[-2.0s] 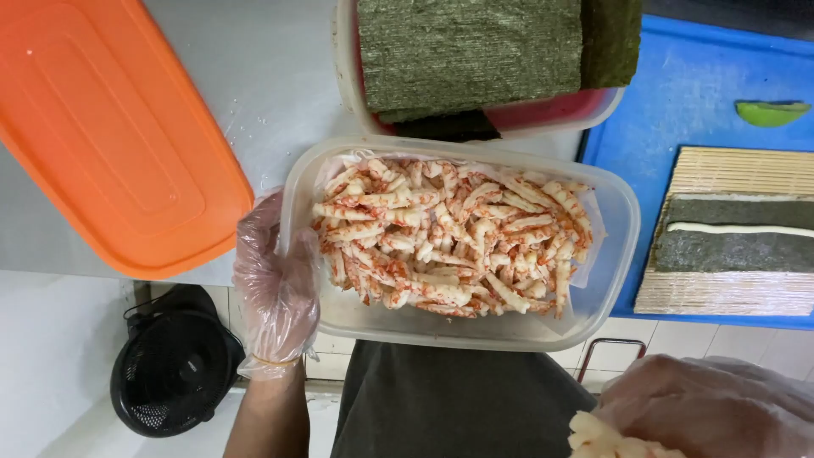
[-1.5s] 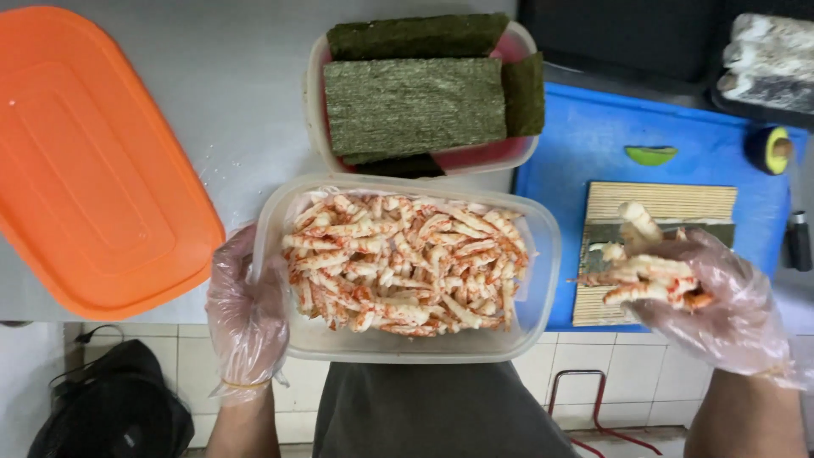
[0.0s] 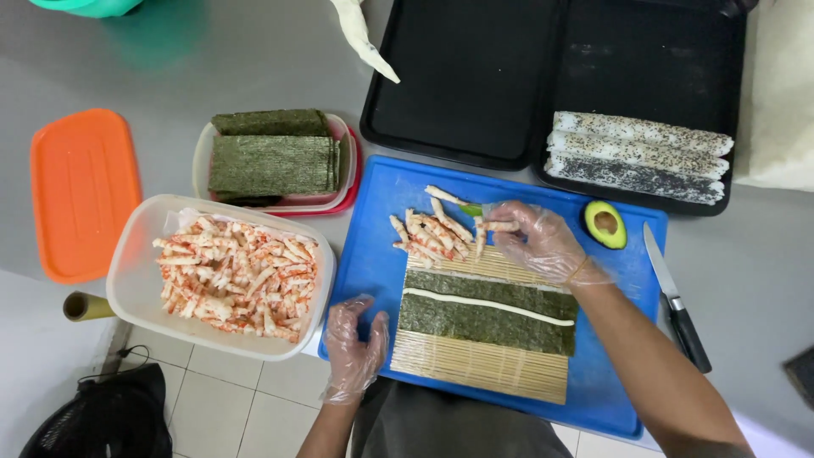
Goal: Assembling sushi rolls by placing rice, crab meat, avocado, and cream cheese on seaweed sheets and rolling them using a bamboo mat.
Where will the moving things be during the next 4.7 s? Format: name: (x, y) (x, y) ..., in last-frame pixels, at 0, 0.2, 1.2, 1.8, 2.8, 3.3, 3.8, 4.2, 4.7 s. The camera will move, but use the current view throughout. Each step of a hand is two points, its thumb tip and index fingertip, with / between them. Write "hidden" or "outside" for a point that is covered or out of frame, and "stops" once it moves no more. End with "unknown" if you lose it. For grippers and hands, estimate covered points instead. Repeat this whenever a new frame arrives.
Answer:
red-white crab meat piece: hidden hidden (554, 336) (557, 328) hidden hidden hidden (540, 326) (540, 326)
thin small crab meat piece: (481, 238) (509, 259) stops
left hand: (382, 314)/(370, 301) (430, 309)/(426, 297) (533, 340)/(535, 333) (549, 332)/(549, 329) (230, 349)/(221, 361) (368, 431)/(382, 410) (405, 342)/(403, 328) (397, 325)/(396, 321) (393, 325)/(394, 325)
right hand: (496, 236)/(488, 217) (515, 250)/(508, 232) (563, 343)/(568, 334) (562, 332)/(567, 324) (519, 300)/(515, 286) (443, 256)/(442, 241) (451, 243)/(453, 233) (550, 436)/(518, 403) outside

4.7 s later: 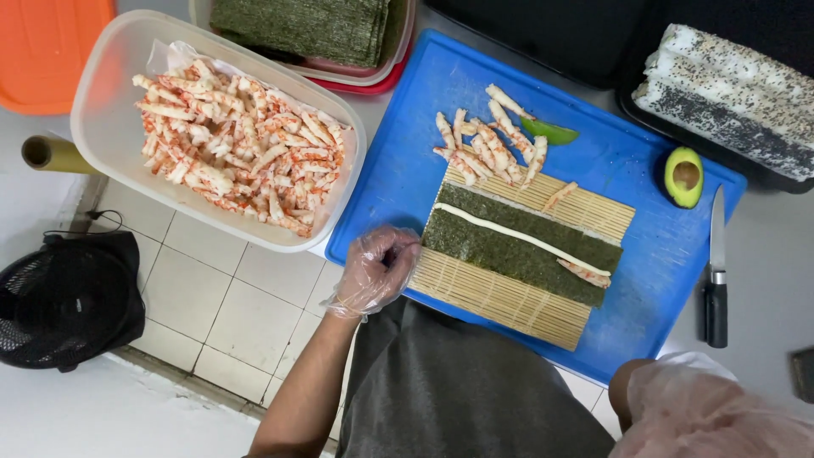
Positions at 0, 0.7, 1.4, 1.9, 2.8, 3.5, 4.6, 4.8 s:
red-white crab meat piece: hidden (473, 263) (464, 224) stops
red-white crab meat piece: hidden hidden hidden hidden (475, 225) (477, 260) (489, 237) (489, 237)
left hand: (419, 242)/(419, 243) (440, 262)/(442, 269) (261, 266)/(255, 260) (288, 248)/(286, 240) (472, 260)/(461, 211) (459, 266)/(466, 247) (454, 248)/(447, 223) (462, 247)/(457, 227)
right hand: outside (482, 287)/(491, 260) (477, 235)/(482, 228) (515, 225)/(513, 215) (492, 246)/(499, 232) (487, 278)/(493, 261) (495, 168)/(500, 146) (520, 184)/(515, 154)

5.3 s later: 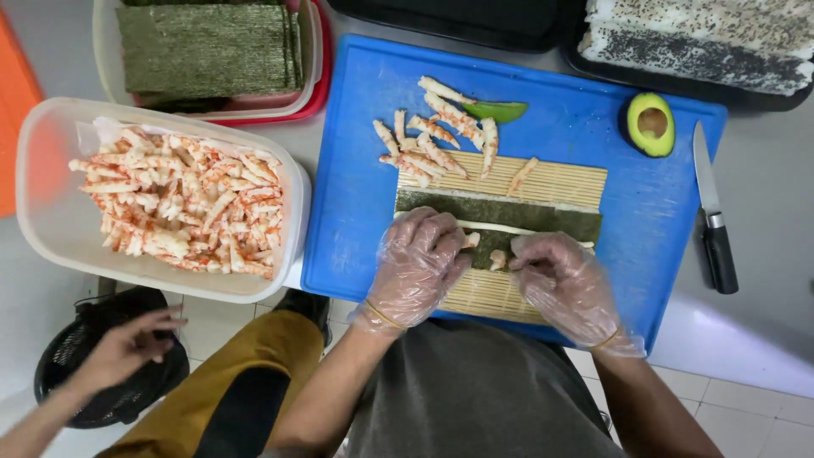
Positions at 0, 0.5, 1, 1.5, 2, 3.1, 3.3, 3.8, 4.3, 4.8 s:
red-white crab meat piece: (499, 260) (494, 252) (489, 238) (506, 234) stops
left hand: (468, 253)/(461, 240) (468, 250)/(464, 238) (464, 242)/(460, 236) (454, 229)/(442, 214) (441, 161)/(456, 145) (487, 252)/(489, 238) (485, 267)/(488, 250) (513, 262)/(515, 225) (503, 198)/(484, 186) (499, 163)/(490, 153)
right hand: (520, 276)/(517, 247) (500, 265)/(497, 246) (495, 247)/(499, 244) (523, 240)/(528, 230) (572, 231)/(578, 227) (523, 273)/(526, 243) (521, 283)/(526, 251) (522, 259)/(533, 246) (564, 247)/(572, 238) (578, 247)/(584, 236)

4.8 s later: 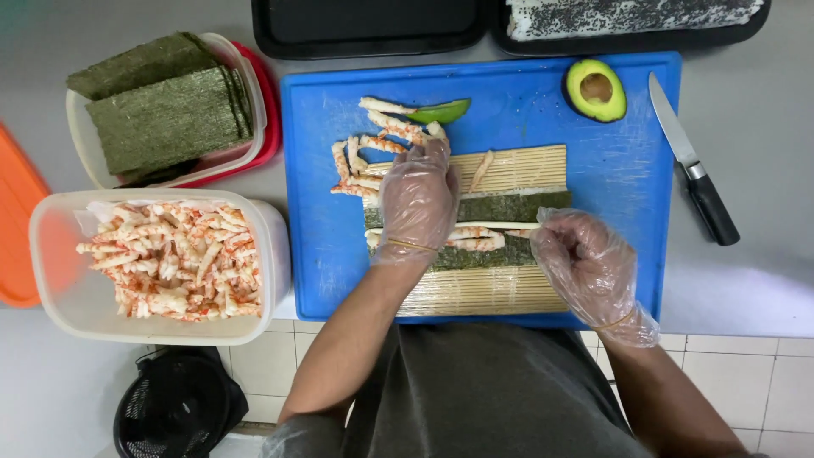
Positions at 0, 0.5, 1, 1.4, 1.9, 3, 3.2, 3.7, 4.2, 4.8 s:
bamboo rolling mat: (468, 233) (468, 233) (468, 233) (468, 233) (468, 233) (462, 209) (463, 208) (460, 207) (465, 201) (460, 191)
seaweed and rice sushi roll: (468, 230) (468, 230) (468, 230) (468, 230) (468, 230) (465, 226) (466, 221) (461, 208) (468, 198) (462, 188)
red-white crab meat piece: (477, 243) (486, 242) (495, 241) (492, 238) (483, 239) (483, 239) hidden hidden hidden hidden
red-white crab meat piece: (438, 137) (531, 220) (521, 245) (525, 239) (529, 242) hidden hidden hidden hidden hidden
left hand: (452, 164)/(442, 156) (505, 253)/(502, 242) (495, 249)/(485, 236) (492, 257)/(488, 228) (484, 209)/(472, 185) (456, 243)/(473, 216) (453, 244)/(466, 212) (436, 232)/(421, 225) (437, 221)/(415, 215) (451, 239)/(417, 197)
right hand: (543, 231)/(547, 219) (520, 240)/(529, 217) (541, 260)/(535, 248) (537, 252)/(547, 233) (564, 257)/(580, 244) (505, 264)/(500, 228) (492, 244)/(482, 219) (484, 236)/(491, 211) (519, 244)/(520, 197) (501, 221)/(505, 193)

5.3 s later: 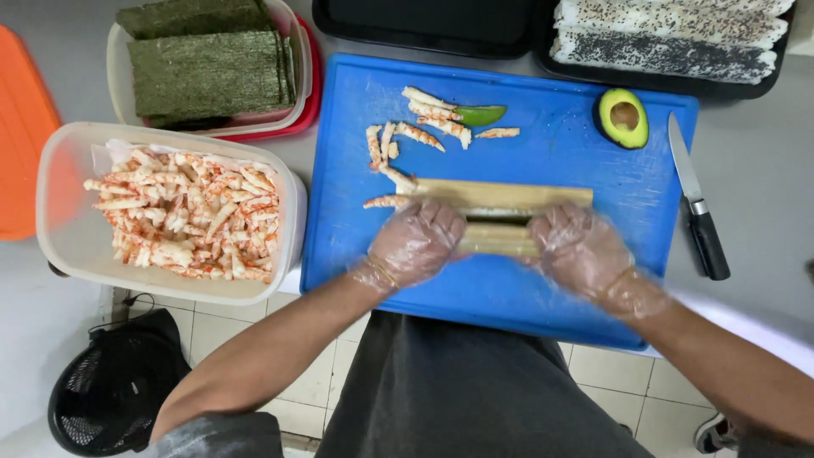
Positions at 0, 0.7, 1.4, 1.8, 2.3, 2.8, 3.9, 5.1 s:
bamboo rolling mat: (493, 220) (499, 259) (501, 258) (499, 266) (498, 258) (514, 214) (547, 159) (623, 112)
seaweed and rice sushi roll: (495, 218) (497, 259) (501, 258) (499, 266) hidden hidden hidden hidden
red-white crab meat piece: (385, 201) (401, 221) (402, 147) stops
left hand: (466, 244)/(455, 225) (406, 237)/(398, 220) (468, 300)/(462, 259) (468, 289)/(461, 262) (514, 315)/(520, 301) (519, 216)/(535, 214) (530, 186)/(555, 173) (577, 112)/(586, 83)
right hand: (525, 264)/(541, 235) (523, 306)/(549, 284) (527, 304)/(544, 272) (521, 308)/(544, 282) (521, 266)/(538, 254) (541, 207)/(556, 182) (560, 176)/(577, 156) (645, 134)/(657, 124)

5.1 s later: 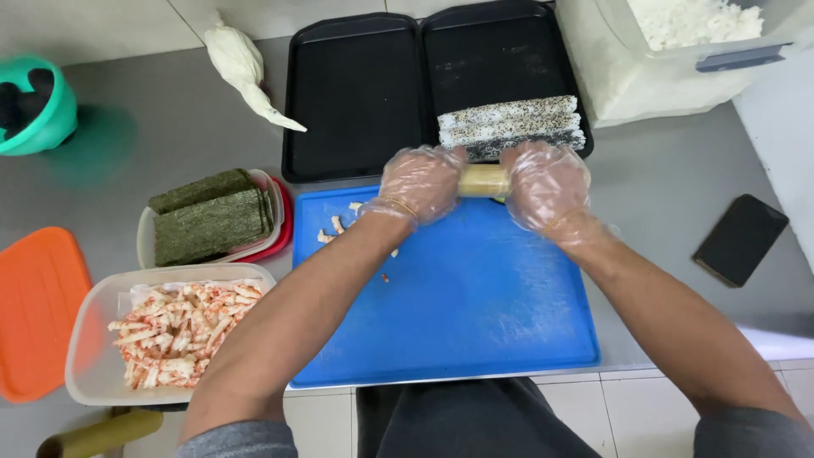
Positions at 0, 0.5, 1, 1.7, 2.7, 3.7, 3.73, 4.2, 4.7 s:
bamboo rolling mat: (483, 181) (478, 181) (463, 186) (485, 277) (488, 283) (457, 280) (458, 280) (446, 274) (454, 288)
seaweed and rice sushi roll: hidden hidden (415, 153) (492, 275) (505, 282) (470, 311) (469, 312) (456, 322) (468, 356)
left hand: (453, 187)/(454, 170) (448, 181)/(446, 172) (489, 260)/(482, 244) (513, 294)/(495, 267) (487, 314)/(474, 267) (321, 264)/(330, 262) (327, 263)/(328, 262) (433, 343)/(425, 308) (427, 376)/(427, 337)
right hand: (505, 191)/(511, 184) (505, 192)/(507, 178) (492, 204)/(489, 197) (481, 278)/(464, 222) (464, 304)/(478, 223) (445, 299)/(436, 271) (443, 294)/(438, 271) (454, 323)/(457, 271) (514, 367)/(491, 331)

